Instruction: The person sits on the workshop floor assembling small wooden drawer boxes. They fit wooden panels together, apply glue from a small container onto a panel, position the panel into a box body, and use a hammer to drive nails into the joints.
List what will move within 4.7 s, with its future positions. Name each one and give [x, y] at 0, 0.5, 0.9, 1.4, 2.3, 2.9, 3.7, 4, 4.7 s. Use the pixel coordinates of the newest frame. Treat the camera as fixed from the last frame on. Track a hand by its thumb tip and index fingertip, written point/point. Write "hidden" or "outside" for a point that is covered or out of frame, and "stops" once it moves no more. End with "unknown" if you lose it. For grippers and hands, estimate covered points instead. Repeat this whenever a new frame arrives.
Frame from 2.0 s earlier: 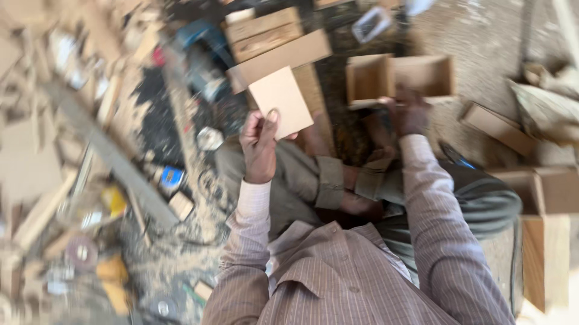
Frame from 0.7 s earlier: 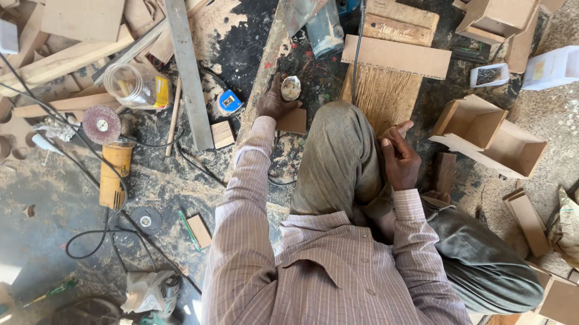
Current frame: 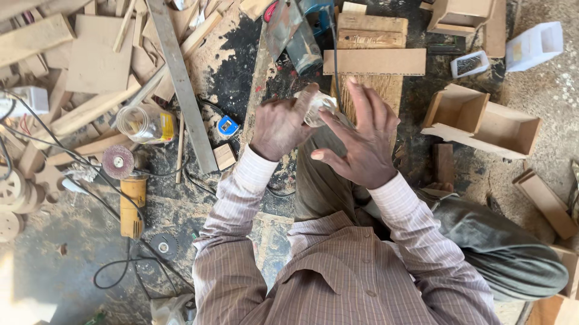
small rectangular MDF panel: hidden hidden hidden hidden hidden hidden [342, 121] [346, 114] [378, 132]
small clear plastic glue cup: [318, 108] [349, 125] [357, 128] [362, 129] [373, 130] [386, 133] [400, 103] [389, 102] [400, 104]
left hand: [320, 124]/[313, 84] [338, 145]/[348, 101] [346, 147]/[356, 104] [354, 143]/[361, 105] [373, 141]/[372, 106] [380, 145]/[384, 109] [336, 133]/[330, 117] [339, 127]/[330, 120] [362, 142]/[360, 134]
right hand: [316, 154]/[326, 110] [321, 158]/[347, 117] [329, 163]/[351, 130] [335, 161]/[356, 133] [369, 170]/[375, 140] [374, 156]/[415, 122] [390, 110]/[425, 83] [380, 109]/[414, 77] [369, 169]/[393, 137]

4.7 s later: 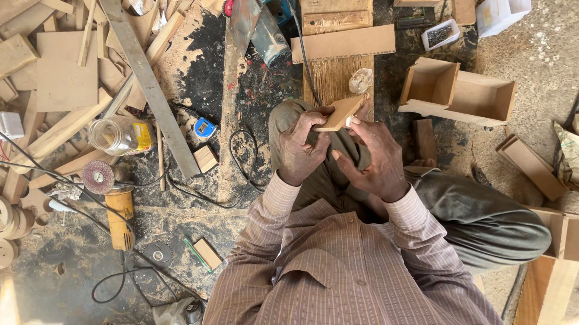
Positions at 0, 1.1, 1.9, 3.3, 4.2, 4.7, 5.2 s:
small rectangular MDF panel: [340, 114] [347, 122] [349, 126] [332, 130] [330, 143] stops
left hand: [327, 126]/[322, 118] [331, 135]/[327, 127] [333, 138]/[330, 131] [333, 139]/[323, 129] [331, 147]/[319, 141] [330, 151]/[319, 142] [329, 154]/[317, 145]
right hand: [336, 152]/[353, 117] [352, 144]/[379, 108] [362, 138]/[389, 104] [342, 187]/[388, 123] [318, 188]/[359, 130] [335, 169]/[367, 127] [340, 171]/[375, 132]

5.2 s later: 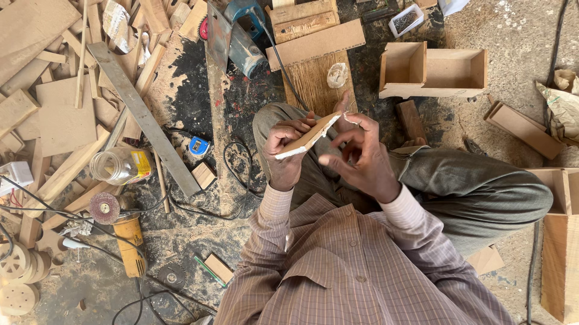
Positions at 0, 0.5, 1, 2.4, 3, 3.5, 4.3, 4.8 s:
small rectangular MDF panel: [309, 136] [311, 138] [310, 138] [314, 137] [313, 137] [301, 131] [285, 152] [278, 152]
left hand: [311, 143]/[298, 137] [312, 146]/[299, 139] [313, 143]/[300, 138] [314, 144]/[302, 136] [311, 144]/[300, 139] [306, 138]/[291, 134] [278, 150]/[277, 147] [271, 150]/[273, 147]
right hand: [323, 158]/[351, 115] [324, 152]/[352, 111] [318, 171]/[349, 112] [309, 198]/[339, 122] [307, 223]/[318, 140] [314, 213]/[342, 133] [287, 210]/[320, 134] [294, 199]/[320, 133]

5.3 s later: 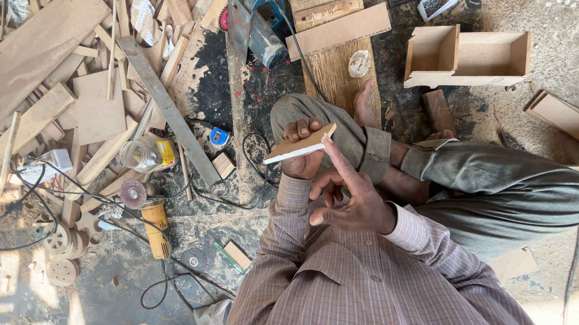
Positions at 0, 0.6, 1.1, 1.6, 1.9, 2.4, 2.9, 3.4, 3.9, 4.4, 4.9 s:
small rectangular MDF panel: [301, 144] [300, 145] [301, 144] [303, 145] [304, 147] [305, 147] [309, 144] [325, 113] [396, 75] [425, 65] [426, 67]
left hand: [293, 142]/[295, 140] [294, 144]/[295, 141] [298, 147]/[296, 138] [298, 145]/[297, 140] [302, 149]/[299, 140] [300, 145]/[301, 142] [299, 140]/[303, 140] [332, 128]/[326, 113] [390, 89]/[386, 81] [418, 69]/[415, 67] [420, 69]/[415, 66]
right hand: [319, 224]/[332, 138] [310, 192]/[341, 125] [317, 189]/[342, 123] [326, 182]/[345, 129] [329, 182]/[347, 135] [332, 168]/[357, 125] [325, 215]/[346, 140] [378, 156]/[419, 113] [437, 114]/[491, 93] [440, 87]/[493, 66] [442, 85]/[492, 68]

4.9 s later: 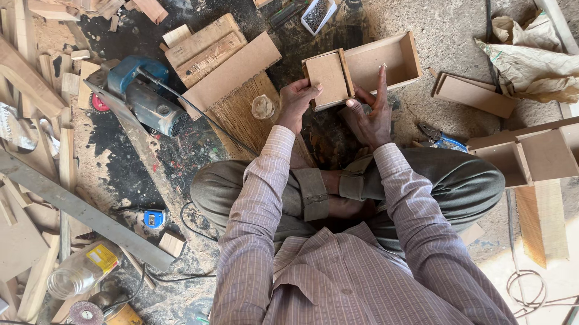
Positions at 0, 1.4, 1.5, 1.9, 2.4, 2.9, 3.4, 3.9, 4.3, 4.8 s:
left hand: [322, 85]/[318, 79] [326, 100]/[308, 81] [327, 100]/[308, 81] [327, 99]/[308, 81] [329, 95]/[311, 77] [326, 77]/[321, 74] [334, 76]/[333, 79] [335, 76]/[334, 79] [332, 72]/[331, 73] [325, 87]/[322, 87]
right hand: [346, 102]/[387, 68] [343, 96]/[385, 68] [344, 96]/[386, 69] [345, 92]/[384, 68] [348, 89]/[378, 64] [346, 90]/[383, 62] [346, 96]/[383, 62] stops

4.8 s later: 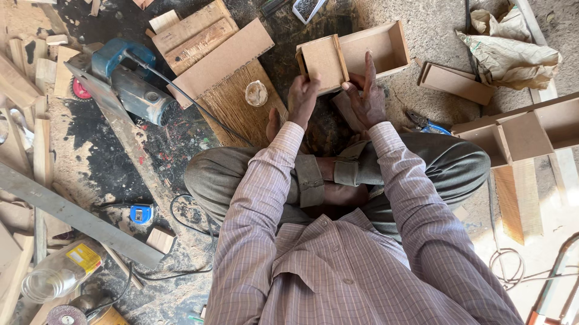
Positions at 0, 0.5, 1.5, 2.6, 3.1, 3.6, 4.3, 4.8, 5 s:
small clear plastic glue cup: [256, 93] [256, 93] [256, 93] [288, 96] [303, 143] [308, 161] [320, 164] stops
left hand: [317, 73]/[314, 74] [323, 79]/[321, 78] [309, 61]/[313, 77] [296, 101]/[275, 76] [325, 155]/[312, 122] [320, 157]/[318, 140] [341, 162]/[323, 140] [345, 165]/[321, 142] [346, 165]/[323, 142]
right hand: [340, 81]/[372, 48] [337, 81]/[373, 47] [378, 83]/[389, 66] [328, 128]/[334, 103] [315, 154]/[319, 141] [325, 183]/[333, 164] [339, 166]/[349, 142] stops

